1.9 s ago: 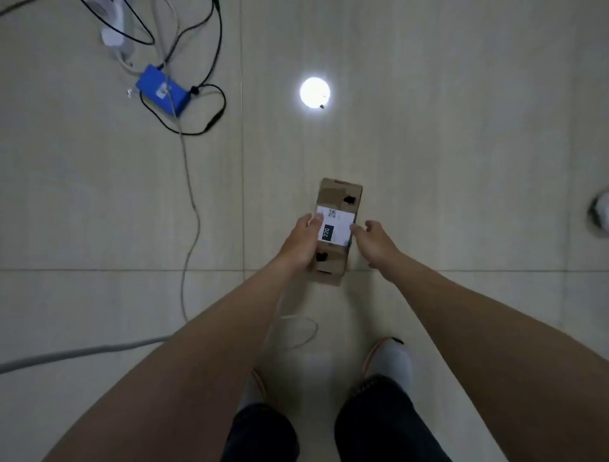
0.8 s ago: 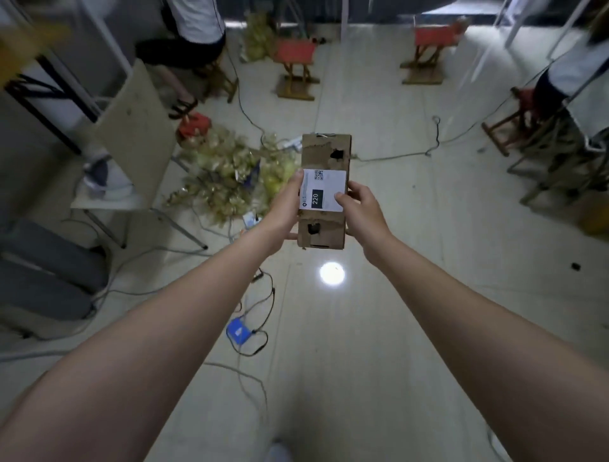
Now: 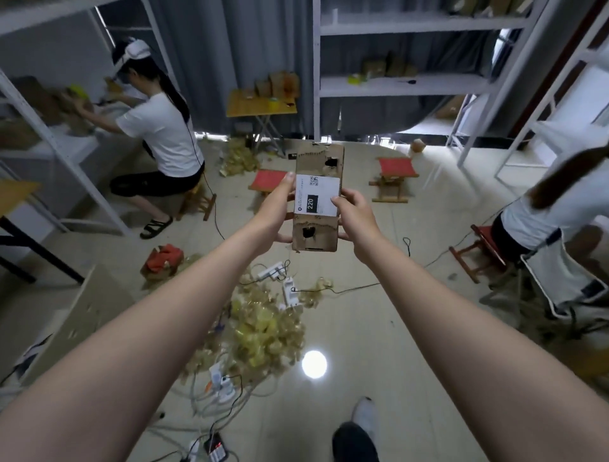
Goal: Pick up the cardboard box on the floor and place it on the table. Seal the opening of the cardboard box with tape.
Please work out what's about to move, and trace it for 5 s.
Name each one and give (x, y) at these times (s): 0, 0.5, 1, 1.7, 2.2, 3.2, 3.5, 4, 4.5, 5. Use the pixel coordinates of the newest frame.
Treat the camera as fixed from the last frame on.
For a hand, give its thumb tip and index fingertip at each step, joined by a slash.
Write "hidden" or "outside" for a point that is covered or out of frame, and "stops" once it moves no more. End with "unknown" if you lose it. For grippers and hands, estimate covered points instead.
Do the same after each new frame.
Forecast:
long cardboard box with white label: (318, 197) (326, 88) (304, 71) (274, 38) (263, 30) (256, 84) (259, 99) (258, 98) (256, 93) (256, 94)
left hand: (291, 172)/(310, 188) (311, 64)/(322, 78) (293, 55)/(303, 63) (261, 24)/(269, 35) (254, 16)/(260, 27) (249, 74)/(252, 80) (253, 93)/(255, 97) (255, 98)/(253, 95) stops
right hand: (334, 196)/(335, 189) (338, 88)/(336, 86) (312, 71)/(311, 70) (281, 39)/(280, 41) (268, 35)/(266, 32) (261, 82)/(261, 84) (264, 98)/(263, 99) (262, 97)/(262, 95) (257, 96)/(260, 91) (256, 97)/(261, 92)

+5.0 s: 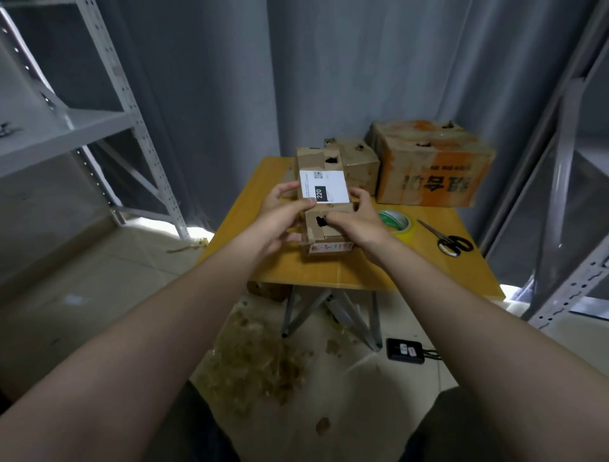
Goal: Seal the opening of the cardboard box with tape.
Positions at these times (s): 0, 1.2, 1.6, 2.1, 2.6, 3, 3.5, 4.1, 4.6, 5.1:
long cardboard box with white label: (324, 198) (324, 204) (321, 203) (316, 208) (298, 232) (312, 226) (291, 208) (278, 203) stops
yellow tape roll: (396, 225) (396, 225) (396, 225) (396, 225) (396, 225) (381, 230) (358, 186) (320, 198) (325, 211) (310, 216)
left hand: (317, 202)/(303, 185) (311, 191)/(303, 189) (309, 195)/(296, 189) (303, 198)/(291, 196) (303, 206)/(303, 197) (319, 232)/(325, 205) (308, 227)/(313, 201) (316, 201)/(319, 189) (320, 206)/(321, 205) (312, 214)/(307, 214)
right hand: (321, 217)/(346, 189) (352, 167)/(344, 179) (335, 166)/(340, 178) (329, 171)/(330, 181) (328, 213)/(332, 225) (366, 224)/(373, 207) (359, 182)/(371, 160) (332, 184)/(330, 172) (340, 179)/(341, 182) (321, 187)/(338, 175)

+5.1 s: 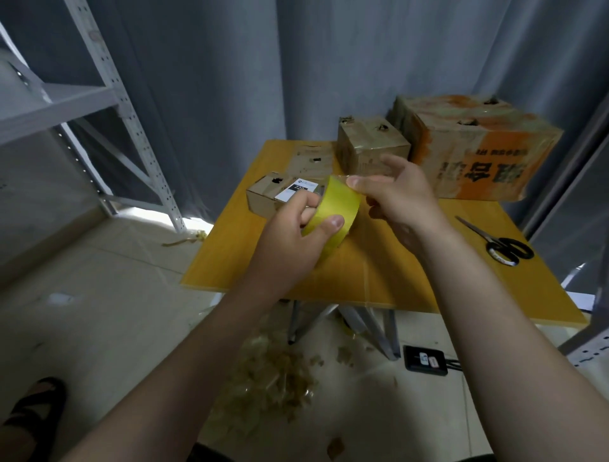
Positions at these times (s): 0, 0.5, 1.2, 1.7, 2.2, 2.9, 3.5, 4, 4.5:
long cardboard box with white label: (293, 197) (293, 197) (293, 197) (293, 197) (293, 197) (293, 197) (285, 234) (286, 234) (291, 237)
yellow tape roll: (334, 215) (306, 229) (284, 276) (297, 319) (283, 327) (292, 316) (295, 317) (297, 329) (306, 336)
left hand: (338, 213)/(330, 213) (315, 209)/(313, 223) (305, 229)/(296, 244) (321, 261)/(316, 265) (315, 256)/(307, 264) (319, 258)/(314, 269) (322, 263)/(325, 272) (325, 275)/(321, 278) (325, 277)/(327, 280)
right hand: (347, 177)/(367, 160) (324, 190)/(326, 196) (314, 199)/(319, 208) (329, 201)/(333, 214) (329, 198)/(331, 208) (332, 209)/(336, 221) (310, 227)/(317, 224) (306, 234)/(320, 211) (360, 217)/(373, 207)

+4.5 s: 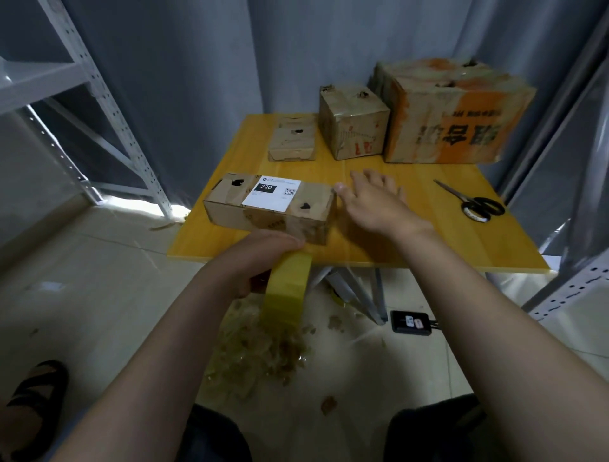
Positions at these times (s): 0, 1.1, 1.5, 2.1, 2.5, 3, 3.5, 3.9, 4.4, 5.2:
yellow tape roll: (286, 291) (296, 289) (294, 290) (291, 290) (287, 291) (290, 294) (291, 299) (281, 307) (298, 303) (284, 302)
black-handled scissors: (473, 204) (383, 223) (378, 204) (377, 262) (346, 257) (349, 258) (352, 264) (389, 255) (409, 229) (410, 217)
left hand: (305, 239)/(308, 243) (309, 242)/(311, 242) (311, 241)/(307, 246) (300, 245)/(306, 253) (299, 250)/(302, 253) (301, 251)/(305, 254) (301, 258)/(315, 272) (304, 270)/(299, 275) (320, 259)/(324, 269) (304, 253)/(308, 263)
right hand: (338, 182)/(352, 174) (387, 225)/(404, 223) (373, 205)/(385, 220) (376, 272)/(382, 276) (342, 264)/(352, 269) (342, 265)/(351, 266) (344, 272)/(356, 270) (376, 265)/(387, 260) (415, 233)/(413, 223) (283, 186)/(296, 178)

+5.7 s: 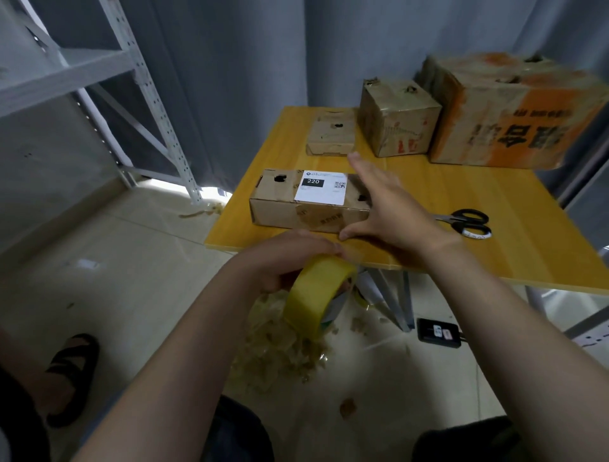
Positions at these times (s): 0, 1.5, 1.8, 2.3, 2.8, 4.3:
long cardboard box with white label: (314, 200) (336, 198) stops
yellow tape roll: (320, 296) (393, 276) (375, 294) (321, 287) (340, 294) (329, 261)
left hand: (344, 249)/(347, 258) (409, 231)/(404, 235) (392, 247)/(390, 256) (344, 240)/(341, 240) (365, 249)/(362, 249) (346, 212)/(338, 217)
right hand: (338, 240)/(351, 153) (393, 161)/(398, 168) (368, 175)/(372, 185) (355, 177)/(366, 191) (358, 178)/(365, 193) (376, 156)/(386, 175)

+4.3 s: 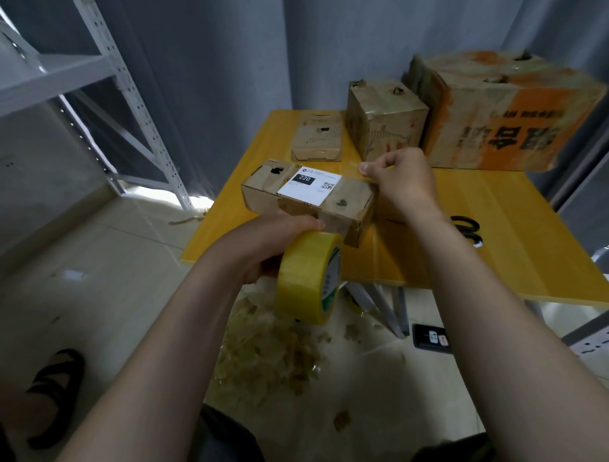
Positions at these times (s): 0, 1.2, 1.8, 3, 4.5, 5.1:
long cardboard box with white label: (309, 197) (309, 197) (297, 228) (308, 246) (307, 216) (312, 213)
yellow tape roll: (310, 277) (316, 290) (333, 309) (396, 296) (380, 217) (375, 255)
left hand: (327, 224)/(319, 229) (329, 234)/(326, 242) (336, 253)/(330, 273) (312, 281)/(321, 208) (331, 207)/(334, 168) (332, 189)/(330, 163)
right hand: (360, 163)/(371, 183) (350, 172)/(363, 197) (341, 190)/(369, 223) (365, 236)/(391, 248) (376, 183)/(351, 209) (366, 215)/(354, 252)

